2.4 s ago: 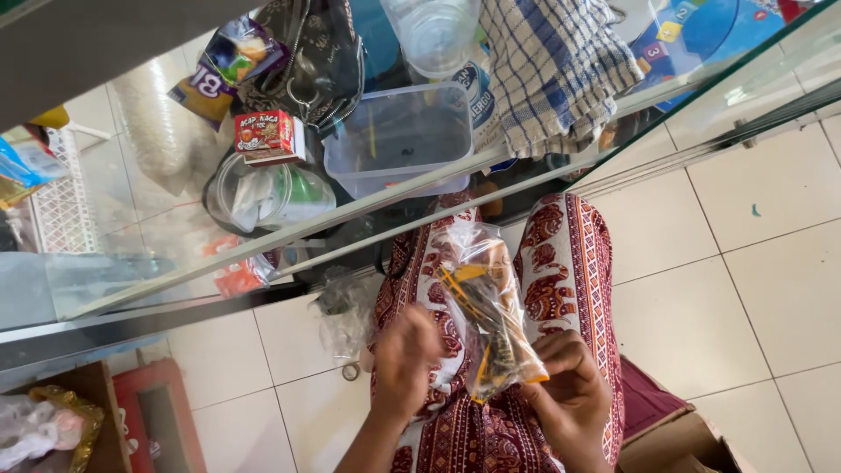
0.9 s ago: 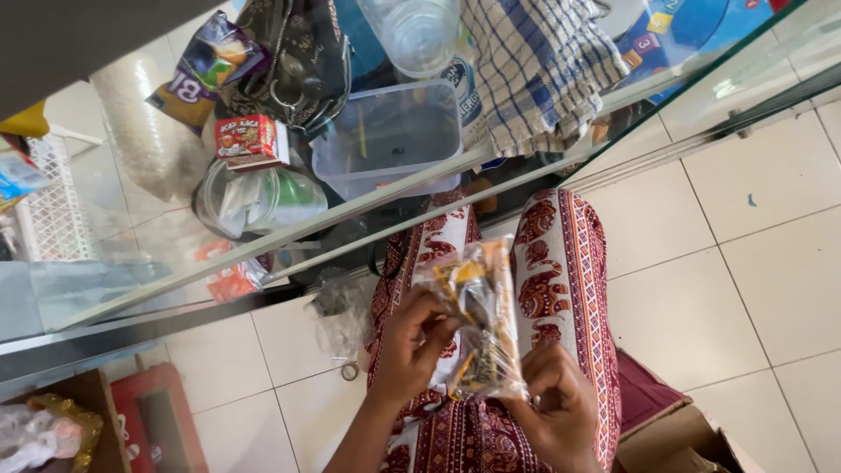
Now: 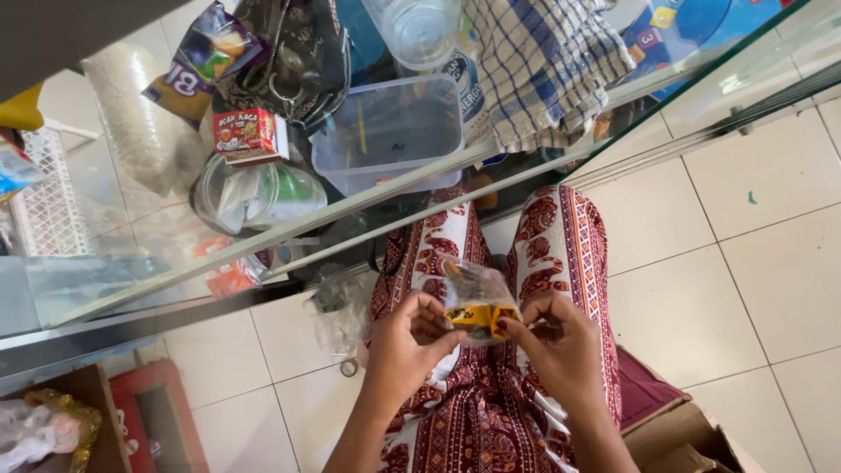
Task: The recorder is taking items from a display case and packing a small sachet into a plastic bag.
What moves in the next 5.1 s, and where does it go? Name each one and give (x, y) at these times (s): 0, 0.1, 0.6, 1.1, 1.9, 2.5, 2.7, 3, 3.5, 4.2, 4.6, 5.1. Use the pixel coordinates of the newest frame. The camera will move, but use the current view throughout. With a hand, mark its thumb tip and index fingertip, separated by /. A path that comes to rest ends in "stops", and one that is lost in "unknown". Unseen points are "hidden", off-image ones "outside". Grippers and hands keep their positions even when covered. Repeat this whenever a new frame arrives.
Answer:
clear plastic bag with yellow-black sachets: (478, 307) (473, 307) (461, 305) (465, 302) (447, 308) (432, 324) (437, 333) (466, 331) (453, 334) (448, 333) (445, 326) (479, 318)
left hand: (466, 338)/(447, 320) (461, 339)/(441, 321) (419, 312)/(414, 308) (436, 321)/(418, 293) (405, 322)/(405, 311) (388, 342)/(383, 333) (372, 369)/(383, 288) (427, 362)/(451, 302) (375, 341)/(406, 368) (375, 328)/(398, 358) (416, 315)/(433, 314) (476, 311)/(466, 304)
right hand: (509, 324)/(522, 324) (508, 320)/(518, 318) (502, 317)/(508, 307) (509, 327)/(505, 315) (479, 351)/(492, 337) (470, 366)/(475, 353) (476, 366)/(481, 357) (492, 363)/(494, 344) (478, 361)/(475, 353) (503, 349)/(498, 346) (483, 329)/(479, 316) (503, 339)/(502, 323)

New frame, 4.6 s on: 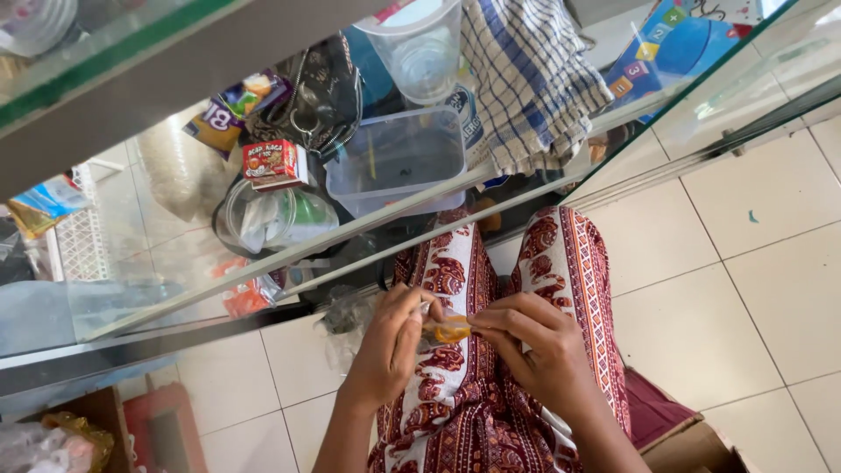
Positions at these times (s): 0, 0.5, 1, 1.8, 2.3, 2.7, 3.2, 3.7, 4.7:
clear plastic bag with yellow-black sachets: (447, 330) (479, 323) (554, 289) (488, 320) (408, 339) (412, 341) (420, 317) (411, 328) (423, 334)
left hand: (419, 320)/(435, 320) (476, 317)/(467, 310) (548, 344)/(559, 329) (487, 326)/(476, 320) (405, 336)/(397, 335) (404, 328)/(399, 329) (421, 325)/(416, 322) (401, 331)/(393, 326) (430, 344)/(420, 336)
right hand: (483, 332)/(479, 319) (502, 342)/(501, 327) (548, 347)/(553, 319) (505, 322)/(504, 315) (420, 343)/(408, 334) (424, 339)/(411, 328) (432, 324)/(431, 306) (422, 328)/(422, 313) (440, 336)/(438, 318)

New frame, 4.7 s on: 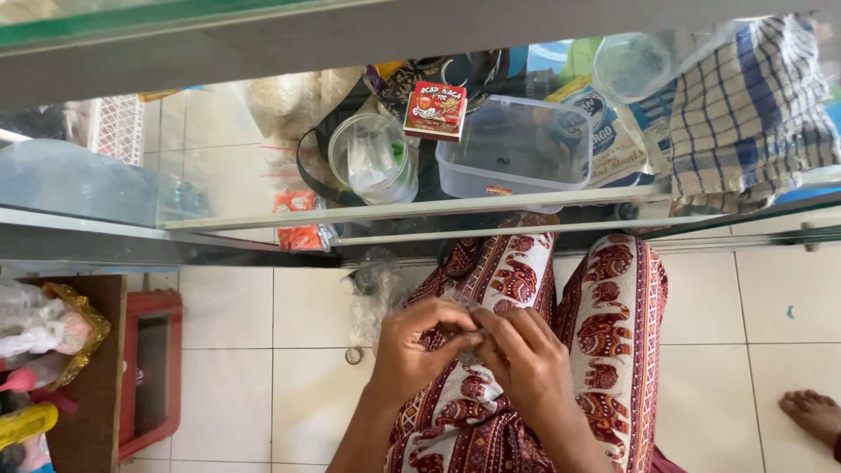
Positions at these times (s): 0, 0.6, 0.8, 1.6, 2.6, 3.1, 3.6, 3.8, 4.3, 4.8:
clear plastic bag with yellow-black sachets: (468, 326) (491, 321) (499, 312) (506, 307) (508, 318) (518, 307) (515, 311) (516, 303) (526, 325) (525, 313)
left hand: (476, 338)/(468, 328) (486, 327)/(485, 308) (483, 300)/(482, 285) (481, 271)/(474, 270) (491, 298)/(486, 282) (512, 310)/(512, 302) (523, 325)/(525, 316) (523, 332)/(526, 319) (525, 343)/(518, 333) (524, 347)/(514, 331)
right hand: (482, 332)/(486, 315) (513, 323)/(509, 308) (529, 312)/(517, 297) (551, 282)/(549, 280) (540, 322)/(536, 304) (537, 320)/(543, 308) (536, 332)/(552, 317) (533, 328)/(555, 313) (539, 334)/(529, 323) (533, 343)/(537, 336)

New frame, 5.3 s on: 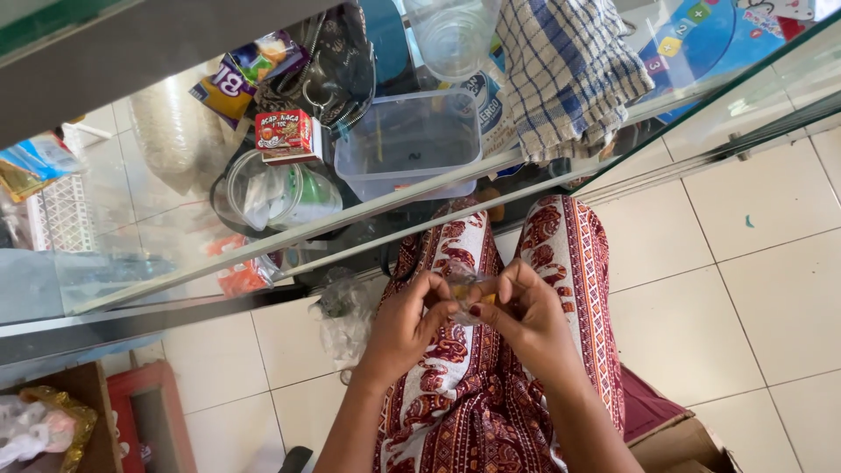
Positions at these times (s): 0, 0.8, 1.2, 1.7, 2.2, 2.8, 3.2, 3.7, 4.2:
clear plastic bag with yellow-black sachets: (470, 294) (470, 313) (467, 297) (468, 316) (470, 323) (462, 324) (463, 320) (463, 357) (458, 318)
left hand: (458, 306)/(447, 300) (477, 338)/(460, 327) (474, 323)/(459, 316) (465, 326)/(466, 321) (467, 334)/(465, 323) (460, 338)/(456, 329) (458, 347)/(452, 340) (453, 388)/(452, 384) (428, 344)/(428, 352)
right hand: (481, 308)/(502, 300) (472, 324)/(487, 308) (470, 325)/(478, 304) (484, 334)/(491, 325) (473, 328)/(475, 310) (465, 333)/(474, 316) (468, 343)/(473, 330) (478, 376)/(473, 375) (502, 312)/(497, 314)

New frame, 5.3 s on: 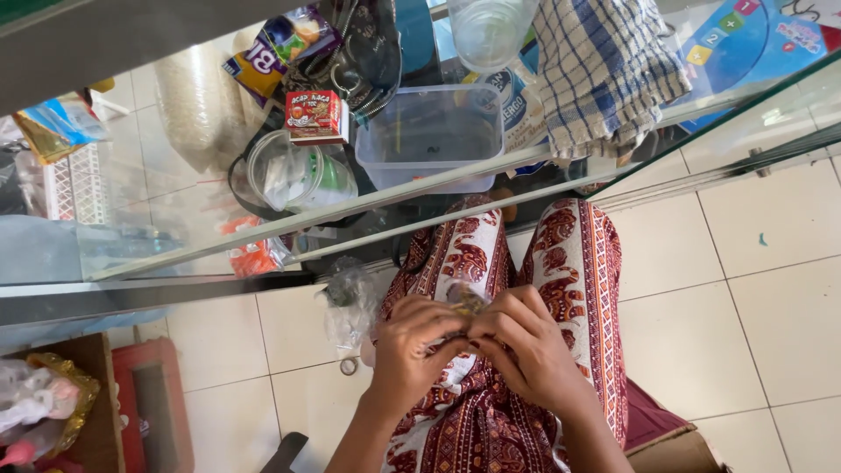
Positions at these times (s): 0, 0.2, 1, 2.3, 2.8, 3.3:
clear plastic bag with yellow-black sachets: (467, 310) (477, 333) (469, 305) (466, 310) (493, 342) (484, 334)
left hand: (474, 336)/(470, 326) (473, 337)/(471, 333) (463, 324)/(458, 319) (472, 334)/(467, 329) (491, 342)/(484, 336) (476, 349)/(464, 352)
right hand: (477, 338)/(479, 328) (486, 335)/(481, 319) (473, 329)/(479, 318) (482, 332)/(482, 319) (503, 347)/(500, 337) (511, 334)/(507, 333)

